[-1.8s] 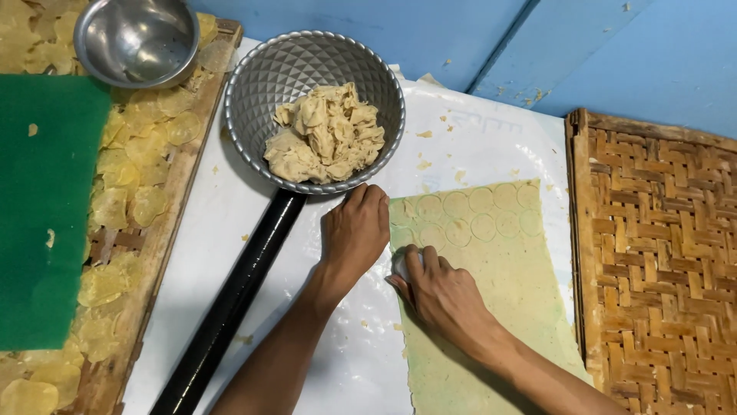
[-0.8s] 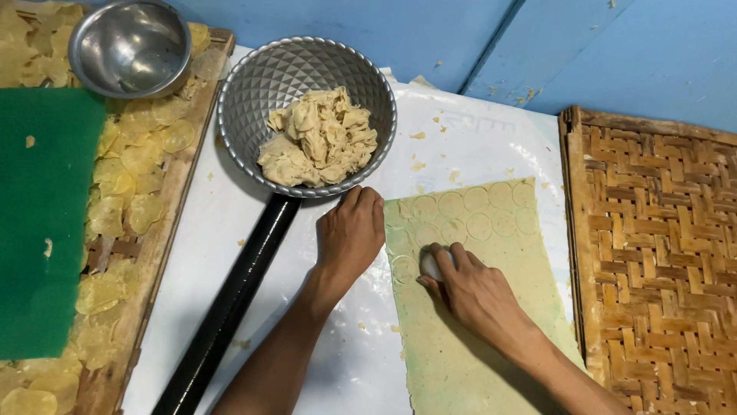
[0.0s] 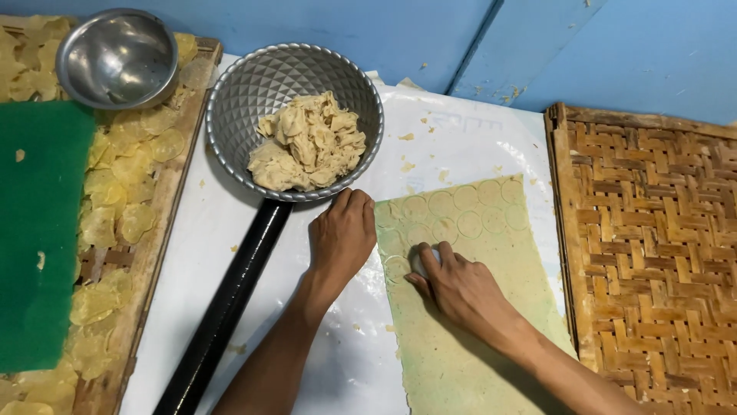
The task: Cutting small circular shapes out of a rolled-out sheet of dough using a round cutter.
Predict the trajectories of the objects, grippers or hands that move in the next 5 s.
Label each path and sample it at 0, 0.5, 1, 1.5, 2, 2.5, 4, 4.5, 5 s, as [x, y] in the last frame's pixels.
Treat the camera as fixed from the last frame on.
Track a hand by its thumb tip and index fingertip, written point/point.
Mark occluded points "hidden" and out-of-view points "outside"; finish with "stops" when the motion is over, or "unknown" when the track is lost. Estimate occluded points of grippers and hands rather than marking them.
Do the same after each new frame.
small white round cutter: [423, 262] [457, 260] [452, 256] [450, 257] [485, 250] [475, 246] [500, 242] [502, 244] [536, 244]
right hand: [414, 277]/[423, 253] [448, 272]/[456, 248] [445, 271]/[450, 248] [441, 270]/[448, 247] [481, 261]/[486, 237] [467, 254]/[479, 237] [493, 248]/[506, 239] [493, 251]/[503, 234] [533, 251]/[542, 232]

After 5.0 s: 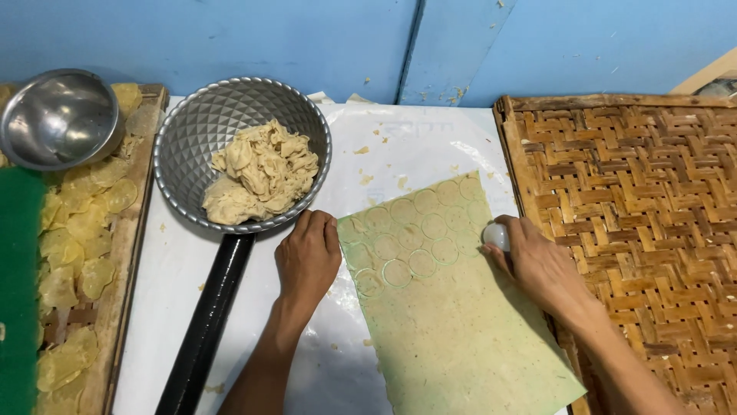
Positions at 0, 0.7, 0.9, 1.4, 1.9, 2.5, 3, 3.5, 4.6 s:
small white round cutter: [495, 236] [488, 236] [497, 230] [490, 205] [494, 183] [391, 267] [377, 268] [377, 271] [407, 267]
dough sheet on green mat: [448, 303] [448, 303] [448, 303] [444, 297] [439, 279] [460, 279] stops
left hand: [330, 224]/[331, 228] [331, 225]/[331, 228] [328, 226]/[330, 229] [341, 233]/[330, 217] [338, 202]/[338, 187] [344, 206]/[354, 181] stops
right hand: [492, 244]/[500, 224] [484, 245]/[489, 230] [495, 242]/[498, 224] [492, 193]/[475, 212] [500, 173]/[478, 183] [378, 282]/[394, 254] [366, 277]/[390, 264] [368, 283]/[383, 257] [401, 279]/[408, 254]

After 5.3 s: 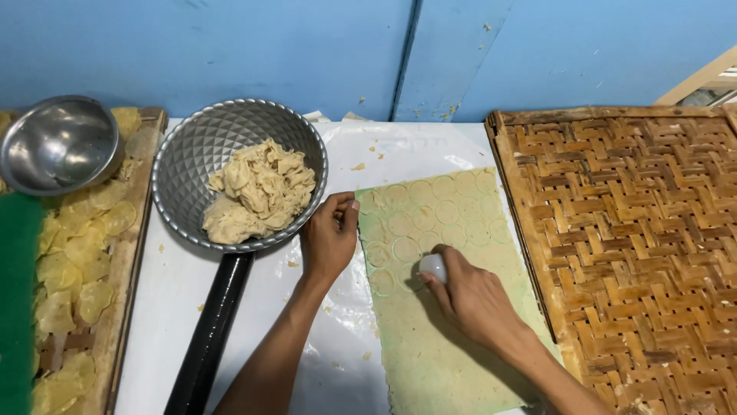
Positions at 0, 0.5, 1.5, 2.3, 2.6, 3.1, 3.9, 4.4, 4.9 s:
small white round cutter: [433, 269] [436, 270] [430, 270] [456, 261] [449, 259] [448, 260] [479, 255] [468, 254] [468, 254]
left hand: [354, 206]/[355, 200] [353, 200]/[353, 208] [351, 206]/[354, 211] [339, 199]/[344, 208] stops
right hand: [426, 275]/[436, 258] [425, 283]/[435, 258] [423, 282]/[430, 261] [451, 272]/[453, 247] [443, 266]/[454, 248] [443, 270]/[450, 252] [475, 266]/[478, 242] [462, 261]/[471, 249] [463, 265]/[471, 246]

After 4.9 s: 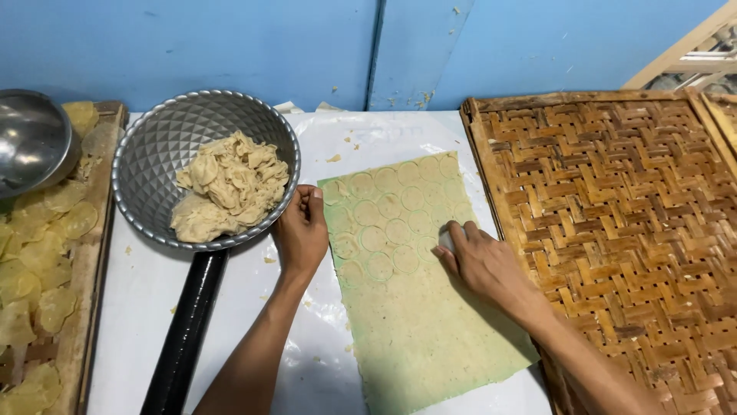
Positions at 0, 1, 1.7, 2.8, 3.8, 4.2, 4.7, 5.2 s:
small white round cutter: [447, 241] [473, 234] [481, 230] [356, 301] [391, 292] [379, 287] [381, 290] [393, 282]
right hand: [442, 252]/[449, 233] [468, 236]/[483, 231] [479, 239]/[489, 230] [347, 317]/[359, 286] [385, 308]/[393, 277] [366, 299]/[386, 276] [370, 306]/[379, 281] [387, 293]/[393, 268]

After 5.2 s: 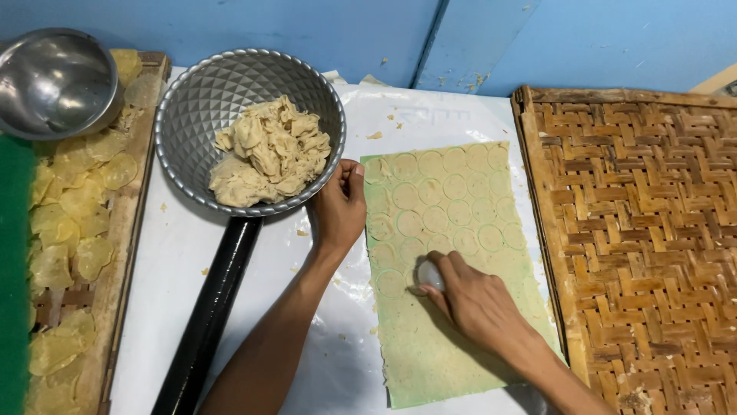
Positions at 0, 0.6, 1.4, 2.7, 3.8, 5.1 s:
small white round cutter: [430, 274] [446, 278] [443, 273] [466, 363] [470, 237] [496, 234]
dough sheet on green mat: [455, 267] [456, 266] [456, 267] [455, 237] stops
left hand: [358, 169]/[358, 179] [358, 169]/[360, 178] [361, 169]/[361, 181] [366, 171]/[365, 161] stops
right hand: [423, 286]/[429, 259] [435, 292]/[447, 266] [430, 285]/[448, 267] [456, 379]/[459, 345] [462, 247]/[472, 228] [489, 241]/[499, 222]

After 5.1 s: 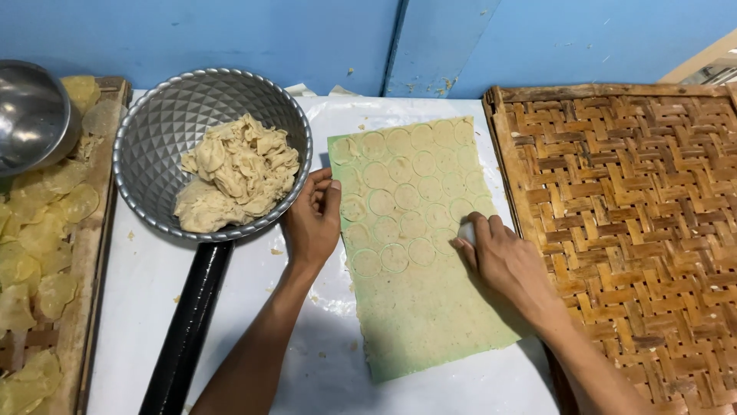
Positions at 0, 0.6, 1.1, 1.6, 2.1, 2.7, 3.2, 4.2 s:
small white round cutter: [468, 234] [465, 230] [503, 231] [492, 229] [490, 228] [385, 291] [363, 285] [406, 283]
right hand: [461, 242]/[469, 222] [458, 239]/[465, 223] [507, 248]/[513, 222] [483, 234]/[507, 235] [482, 239]/[502, 232] [375, 307]/[386, 274] [350, 293]/[378, 274] [396, 299]/[408, 266]

